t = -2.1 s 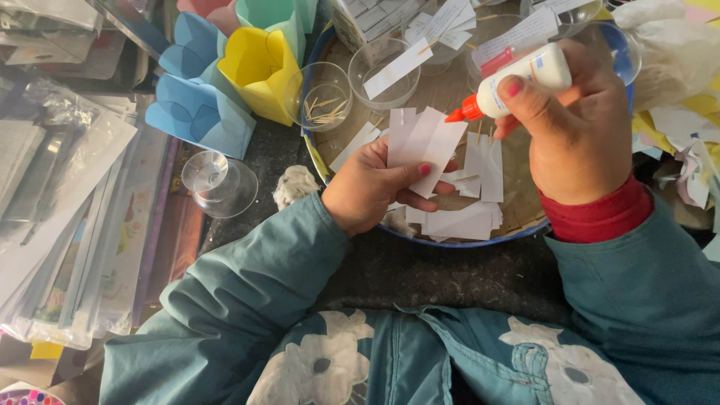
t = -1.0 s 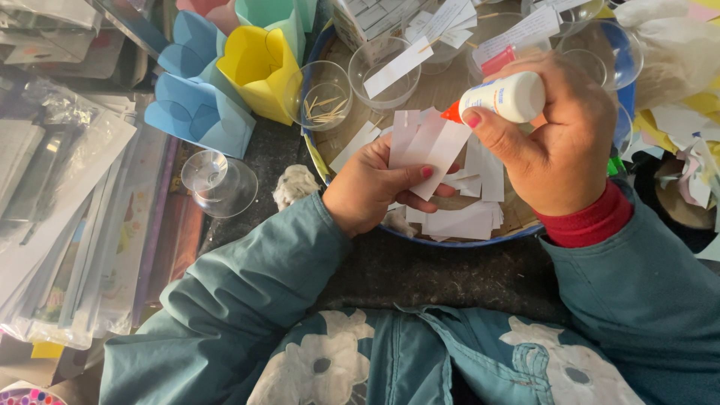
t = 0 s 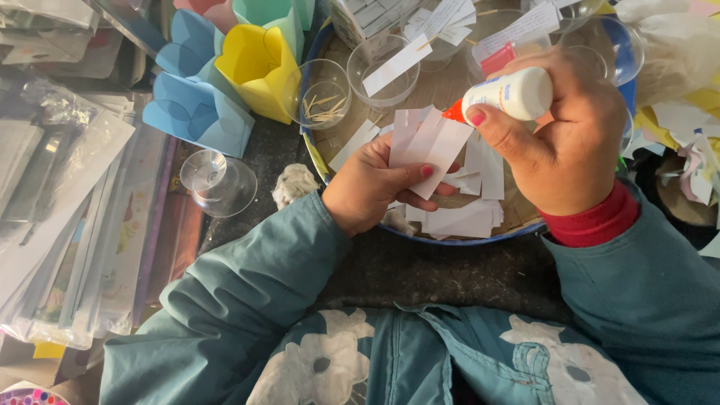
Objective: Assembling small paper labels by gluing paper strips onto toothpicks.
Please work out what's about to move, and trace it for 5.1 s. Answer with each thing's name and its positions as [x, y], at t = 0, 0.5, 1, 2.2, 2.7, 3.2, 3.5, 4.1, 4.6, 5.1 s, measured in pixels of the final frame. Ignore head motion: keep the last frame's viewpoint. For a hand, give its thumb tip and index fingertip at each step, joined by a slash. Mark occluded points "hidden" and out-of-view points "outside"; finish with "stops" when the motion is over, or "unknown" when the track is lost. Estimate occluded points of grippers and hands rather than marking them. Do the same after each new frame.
white glue bottle with orange nozzle: [505, 96] [540, 84] [514, 97] [690, 10] outside [641, 158] [642, 149] [626, 147] [628, 143] hidden
white paper strip: [442, 160] [442, 158] [440, 158] [442, 157] [434, 148] [437, 144] [440, 146] [444, 144] [445, 136] hidden
white paper strip: [424, 138] [424, 138] [422, 139] [425, 137] [416, 132] [419, 130] [420, 130] [425, 129] [424, 122] hidden
white paper strip: [403, 135] [402, 135] [401, 135] [403, 134] [395, 126] [398, 122] [400, 123] [405, 123] [405, 115] hidden
left hand: [427, 174]/[438, 140] [426, 173]/[435, 144] [426, 171]/[436, 143] [427, 171]/[437, 142] [423, 161]/[431, 137] [425, 158]/[435, 135] [427, 158]/[435, 136] [430, 158]/[440, 134] [430, 152]/[439, 127] [423, 131]/[439, 123]
right hand: [473, 107]/[500, 85] [511, 93]/[536, 71] [481, 107]/[511, 92] outside/[686, 44] outside [622, 176]/[672, 148] [626, 164]/[666, 138] [611, 163]/[657, 126] [663, 180]/[680, 161] [301, 91]/[308, 92]

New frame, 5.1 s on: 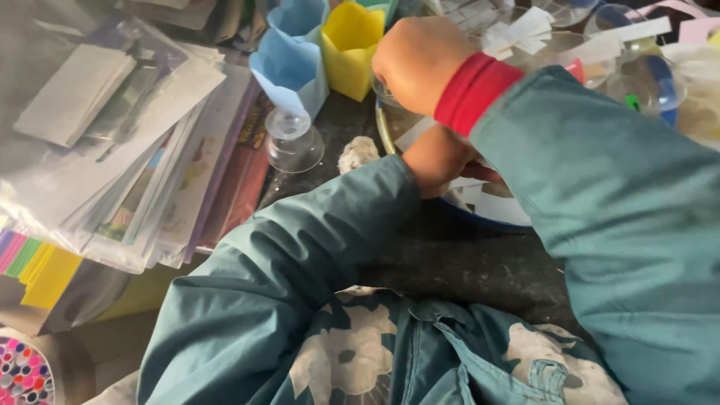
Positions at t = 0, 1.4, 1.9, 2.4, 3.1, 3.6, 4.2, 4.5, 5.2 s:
white paper strip: hidden [509, 138] [514, 145] [519, 151] stops
white paper strip: hidden [492, 125] [501, 130] [505, 134] stops
white paper strip: hidden [480, 114] [487, 121] [493, 123] stops
wooden toothpick: hidden hidden [558, 110] [560, 122] [555, 126] stops
left hand: [500, 136]/[513, 133] [497, 149]/[508, 131] [501, 156]/[515, 135] [501, 163]/[517, 140] stops

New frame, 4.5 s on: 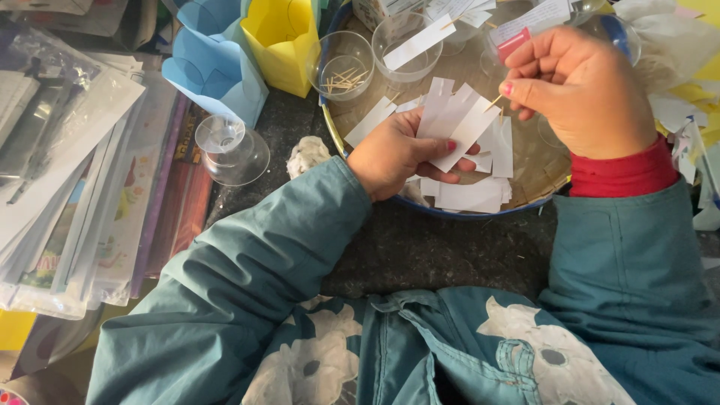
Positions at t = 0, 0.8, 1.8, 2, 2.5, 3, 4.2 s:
white paper strip: [467, 135] [468, 136] [468, 136] [468, 136] [470, 134] [464, 130] [445, 100]
white paper strip: [450, 117] [452, 118] [451, 118] [452, 118] [452, 116] [448, 111] [424, 81]
white paper strip: [435, 106] [437, 107] [436, 107] [436, 107] [438, 106] [433, 101] [405, 76]
wooden toothpick: [494, 102] [493, 104] [493, 103] [493, 103] [496, 99] [491, 92] [464, 55]
left hand: [449, 148]/[464, 120] [449, 149]/[465, 120] [450, 148]/[465, 121] [451, 149]/[465, 120] [451, 148]/[466, 121] [450, 144]/[463, 115] [427, 114]/[432, 87]
right hand: [509, 89]/[512, 68] [504, 89]/[507, 69] [503, 88]/[506, 72] [503, 88]/[505, 72] [510, 74]/[513, 64] [554, 60]/[563, 51] [465, 111]/[463, 110]

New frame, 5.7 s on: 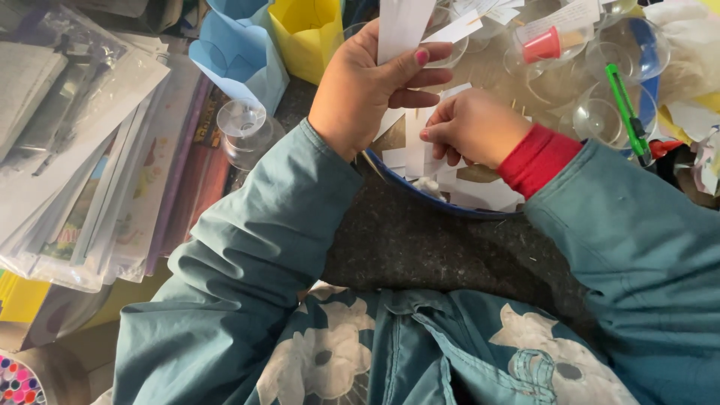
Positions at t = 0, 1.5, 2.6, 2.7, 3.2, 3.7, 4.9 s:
white paper strip: hidden [476, 54] outside outside [384, 5] [404, 7] [470, 110]
white paper strip: [394, 28] [448, 49] outside outside outside outside [454, 84]
left hand: [420, 58]/[421, 26] [453, 90]/[459, 70] [359, 11]/outside [360, 10]/outside [367, 20]/outside [383, 34]/[387, 15] [440, 127]/[456, 107]
right hand: [428, 133]/[432, 147] [461, 72]/[455, 69] [390, 20]/[374, 8] [388, 12]/[370, 4] [353, 20]/[352, 36] [454, 62]/[460, 52] [515, 84]/[517, 85]

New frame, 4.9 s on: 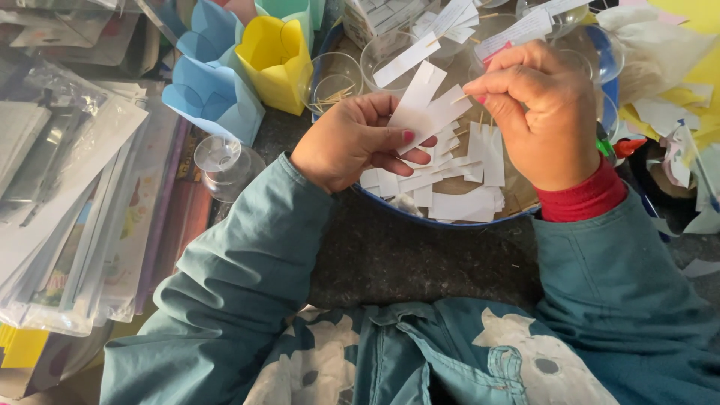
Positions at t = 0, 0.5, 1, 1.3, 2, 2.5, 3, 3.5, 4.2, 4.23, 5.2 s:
white paper strip: [434, 118] [434, 119] [435, 119] [436, 120] [434, 120] [436, 122] [434, 120] [427, 100] [436, 113] [436, 113] [446, 101]
white paper strip: [416, 96] [417, 97] [418, 98] [420, 97] [418, 97] [419, 100] [418, 99] [403, 83] [415, 96] [415, 96] [367, 56]
wooden toothpick: [462, 98] [463, 99] [462, 99] [464, 99] [466, 96] [466, 101] [465, 97] [455, 70] [461, 82] [461, 83] [478, 71]
left hand: [407, 138]/[422, 116] [406, 140]/[424, 111] [407, 142]/[425, 109] [407, 141]/[426, 112] [405, 139]/[425, 106] [407, 142]/[426, 109] [406, 141]/[425, 108] [398, 123]/[415, 89] [410, 136]/[426, 103] [410, 137]/[426, 103] [360, 76]/[373, 66]
right hand: [472, 90]/[472, 92] [474, 92]/[475, 93] [475, 96]/[473, 94] [478, 95]/[475, 93] [490, 91]/[487, 75] [487, 94]/[487, 77] [507, 74]/[500, 68] [507, 80]/[500, 76] [463, 110]/[457, 111] [463, 110]/[457, 111] [481, 96]/[476, 100]

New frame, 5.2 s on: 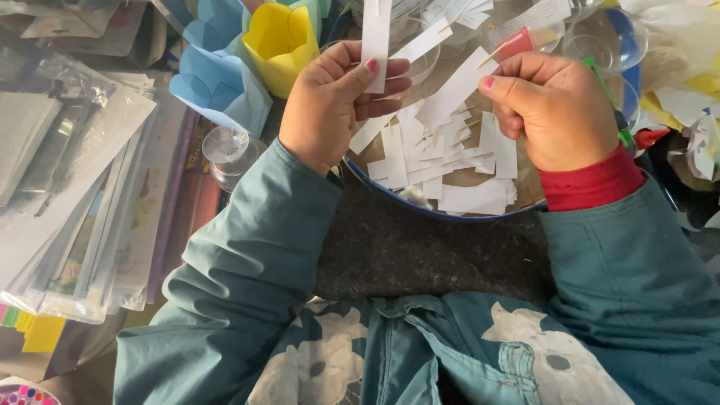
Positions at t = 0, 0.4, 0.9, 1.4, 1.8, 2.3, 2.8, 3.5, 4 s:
white paper strip: [457, 89] [413, 106] [388, 134] [382, 148] [375, 155] stops
white paper strip: [375, 43] [370, 42] [374, 48] [376, 50] [373, 47] [325, 31] [320, 22] [327, 23] [405, 85]
wooden toothpick: [491, 56] [443, 70] [414, 104] hidden hidden hidden hidden hidden hidden
left hand: [368, 63]/[381, 53] [363, 60]/[374, 48] [367, 65]/[378, 52] [369, 67]/[380, 53] [365, 64]/[377, 48] [315, 38]/[328, 25] [311, 36]/[323, 17] [321, 39]/[331, 19] [387, 102]/[405, 75]
right hand: [493, 82]/[489, 87] [447, 98]/[446, 104] [412, 120]/[412, 123] [409, 126]/[418, 138] [419, 111]/[429, 115] [381, 68]/[377, 57] [326, 21]/[311, 34] [330, 19]/[337, 38] [490, 14]/[489, 20]

